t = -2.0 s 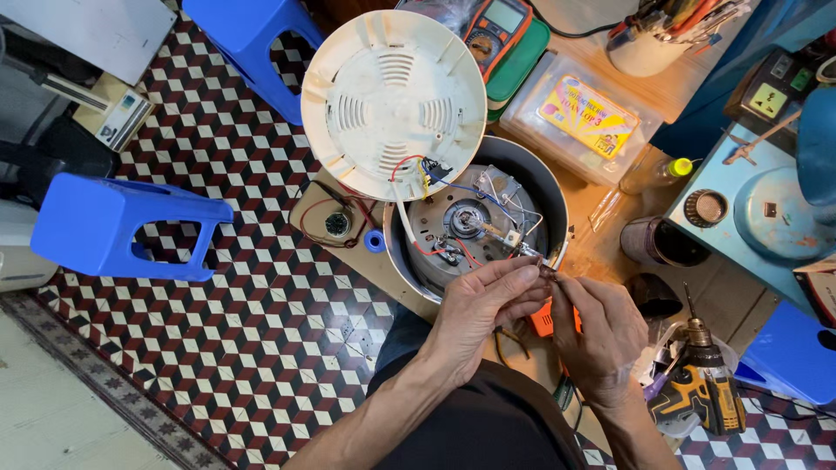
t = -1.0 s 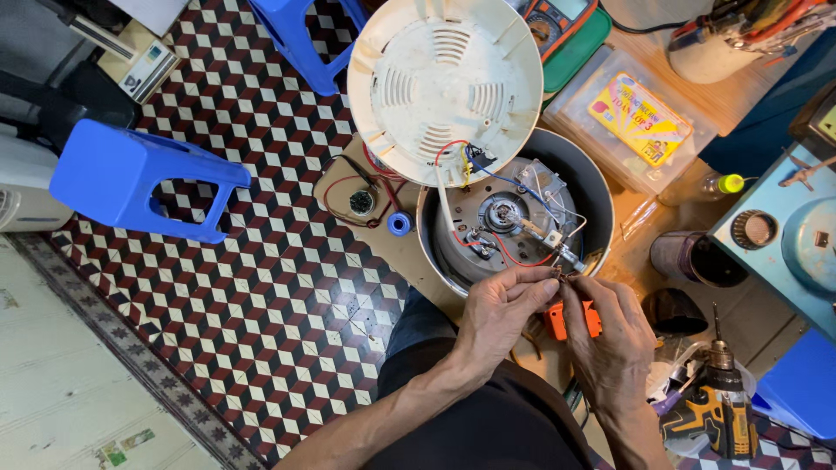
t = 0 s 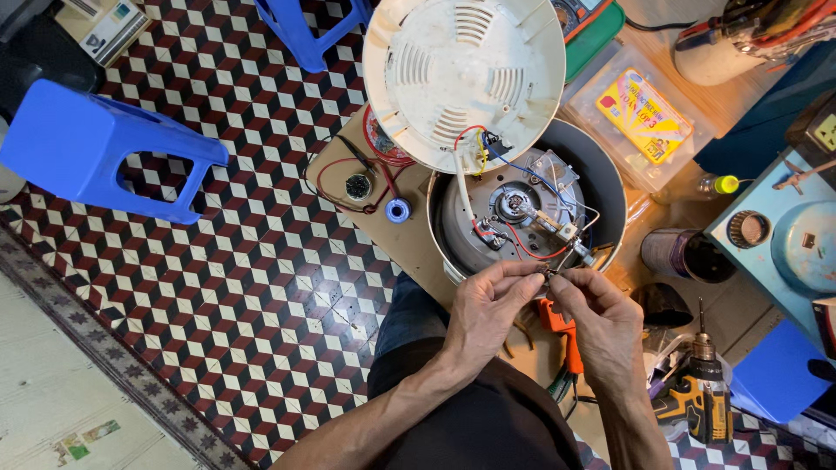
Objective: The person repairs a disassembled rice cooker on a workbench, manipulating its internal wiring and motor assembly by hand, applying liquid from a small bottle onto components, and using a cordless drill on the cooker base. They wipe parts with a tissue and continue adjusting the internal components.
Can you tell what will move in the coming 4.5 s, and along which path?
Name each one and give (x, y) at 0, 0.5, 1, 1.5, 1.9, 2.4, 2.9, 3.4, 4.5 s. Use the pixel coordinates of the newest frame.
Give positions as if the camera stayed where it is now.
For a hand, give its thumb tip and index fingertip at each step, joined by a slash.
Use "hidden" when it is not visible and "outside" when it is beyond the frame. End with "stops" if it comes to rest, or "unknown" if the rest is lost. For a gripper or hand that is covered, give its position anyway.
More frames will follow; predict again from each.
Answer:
small black switch component with metal tabs: (549, 274) (583, 291) (597, 299) (649, 314) (735, 289) outside outside outside outside
small clear bottle with green cap: (700, 187) (700, 187) (700, 187) (700, 187) (700, 187) (700, 187) (700, 187) (700, 187) (731, 156)
left hand: (535, 282)/(543, 269) (570, 298)/(577, 286) (586, 307)/(590, 296) (626, 316)/(632, 310) (729, 301)/(726, 272) outside outside outside outside
right hand: (559, 283)/(553, 278) (589, 305)/(590, 293) (600, 314)/(606, 305) (670, 321)/(653, 312) (753, 294)/(729, 294) outside outside outside (812, 76)/outside

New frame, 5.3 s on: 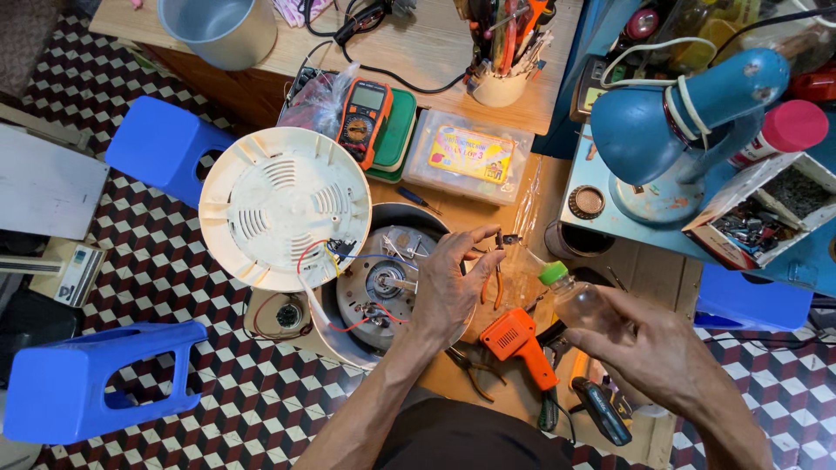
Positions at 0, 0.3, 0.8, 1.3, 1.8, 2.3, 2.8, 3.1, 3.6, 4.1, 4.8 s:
small black switch component with metal tabs: (508, 239) (511, 249) (499, 244) (502, 248) (495, 247) (488, 250) (489, 252) (491, 253) (491, 252) (482, 256) (471, 254)
small clear bottle with green cap: (584, 304) (594, 301) (564, 293) (567, 295) (564, 293) (564, 296) (571, 297) (572, 298) (573, 298) (571, 297) (566, 295)
left hand: (500, 257)/(495, 227) (502, 267)/(493, 238) (492, 262)/(485, 245) (495, 267)/(490, 251) (490, 265)/(486, 252) (480, 265)/(479, 254) (479, 268)/(480, 259) (484, 268)/(483, 258) (484, 267)/(483, 257) (472, 270)/(475, 262) (461, 269)/(467, 262)
right hand: (571, 336)/(591, 295) (580, 336)/(603, 298) (561, 329)/(586, 302) (561, 333)/(586, 305) (556, 328)/(584, 302) (544, 329)/(591, 328) (547, 329)/(587, 328) (549, 333)/(589, 327) (551, 333)/(591, 329) (535, 333)/(569, 309) (525, 333)/(559, 313)

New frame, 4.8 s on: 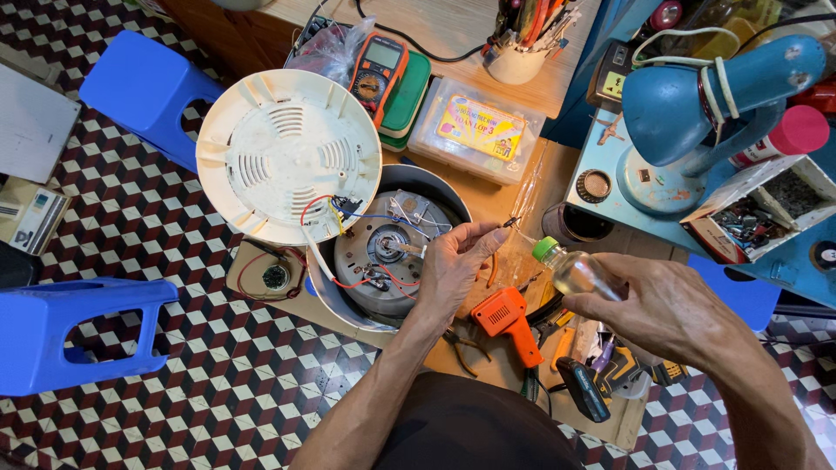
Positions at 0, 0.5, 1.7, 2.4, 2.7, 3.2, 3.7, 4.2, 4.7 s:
small black switch component with metal tabs: (509, 222) (510, 224) (511, 231) (514, 232) (512, 232) (508, 232) (502, 242) stops
small clear bottle with green cap: (584, 277) (586, 280) (583, 287) (586, 285) (586, 286) (597, 302) (586, 297) stops
left hand: (502, 235)/(501, 231) (504, 237)/(501, 232) (504, 244)/(501, 238) (507, 245)/(504, 239) (505, 243)/(502, 237) (504, 249)/(489, 227) (497, 262)/(487, 234) stops
right hand: (565, 303)/(592, 288) (567, 305)/(595, 290) (561, 311)/(590, 286) (567, 309)/(597, 287) (568, 310)/(594, 294) (578, 324)/(600, 301) (572, 319)/(590, 289) (570, 321)/(595, 294) (564, 325)/(595, 293)

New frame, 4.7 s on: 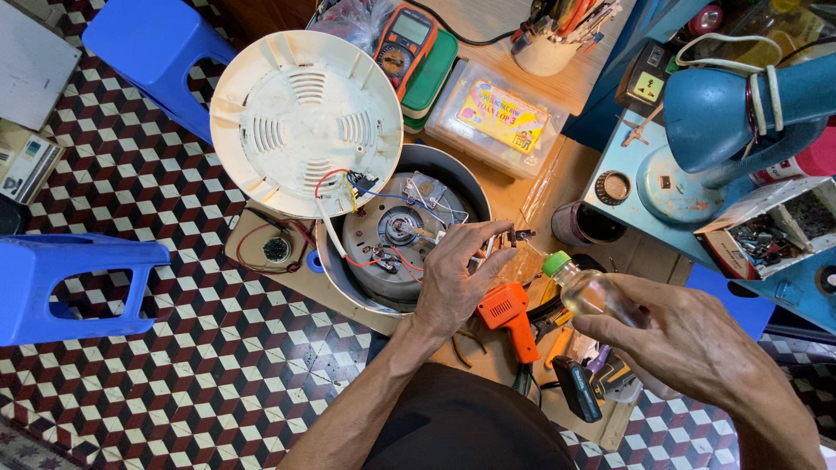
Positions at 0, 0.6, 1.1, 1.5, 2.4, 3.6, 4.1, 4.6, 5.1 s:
small black switch component with metal tabs: (521, 235) (522, 239) (515, 238) (508, 237) (518, 250) (458, 192) (432, 243) (287, 202) (248, 185)
small clear bottle with green cap: (596, 299) (593, 302) (597, 300) (646, 301) (678, 247) (541, 184) stops
left hand: (512, 257)/(507, 227) (512, 259)/(509, 227) (507, 258)/(501, 227) (501, 259)/(491, 225) (513, 270)/(501, 236) (454, 206)/(437, 181) (436, 267)/(415, 239) (288, 227)/(272, 199) (241, 204)/(234, 176)
right hand: (577, 321)/(608, 293) (573, 321)/(604, 301) (576, 323)/(600, 291) (624, 307)/(653, 282) (648, 248)/(692, 234) (536, 196)/(556, 179) (570, 249)/(594, 231) (483, 241)/(491, 228) (377, 237)/(382, 227)

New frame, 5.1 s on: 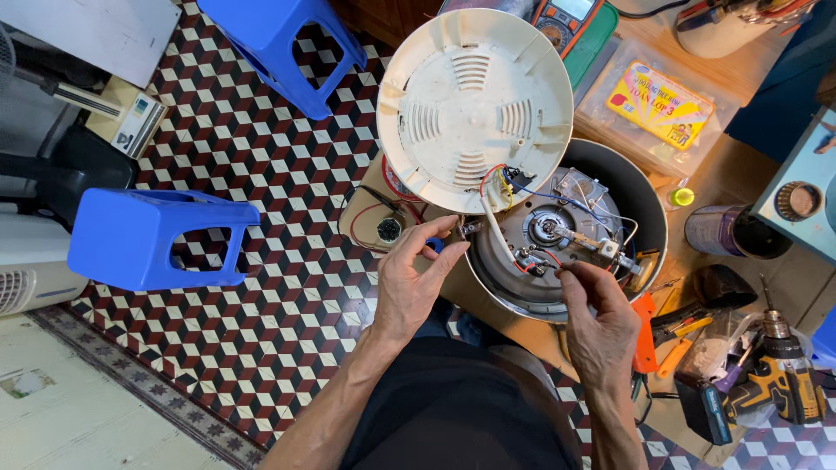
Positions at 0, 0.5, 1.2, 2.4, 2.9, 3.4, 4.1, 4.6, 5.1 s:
small black switch component with metal tabs: (468, 228) (494, 261) (482, 223) (488, 230) (506, 241) (523, 239) (531, 234) (557, 222) (565, 231)
white-sleeved red wire: (496, 230) (496, 230) (496, 230) (519, 235) (515, 253) (510, 243) stops
left hand: (463, 247)/(453, 218) (493, 285)/(476, 254) (482, 244)/(465, 217) (491, 248)/(473, 220) (503, 262)/(488, 232) (520, 261)/(508, 230) (524, 259)/(514, 227) (514, 259)/(498, 240) (521, 265)/(519, 265)
right hand: (568, 279)/(568, 268) (627, 274)/(620, 262) (522, 233)/(516, 231) (522, 237)/(513, 238) (521, 255)/(523, 256) (559, 235)/(554, 232) (551, 231)/(547, 229) (573, 219)/(572, 224) (578, 229)/(578, 233)

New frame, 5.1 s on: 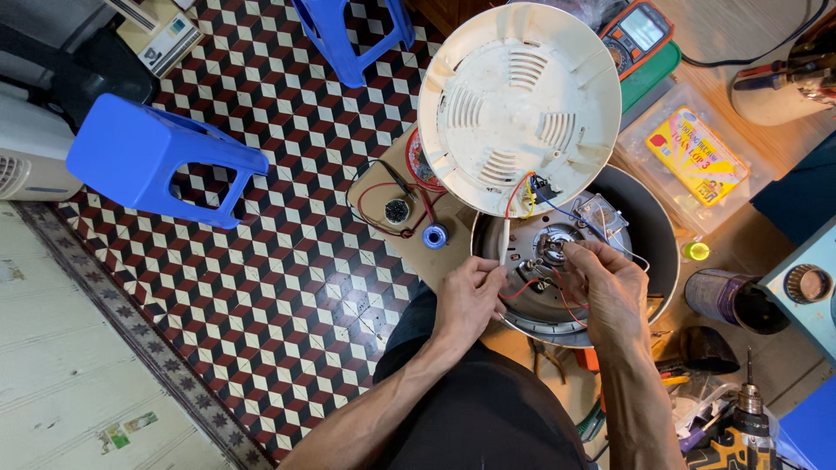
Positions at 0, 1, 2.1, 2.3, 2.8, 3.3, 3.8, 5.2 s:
left hand: (505, 270)/(503, 271) (505, 256)/(511, 262) (517, 245)/(520, 252) (513, 243)/(521, 245) (503, 255)/(501, 242) (512, 258)/(505, 262) (511, 267)/(507, 265) (512, 268)/(505, 270)

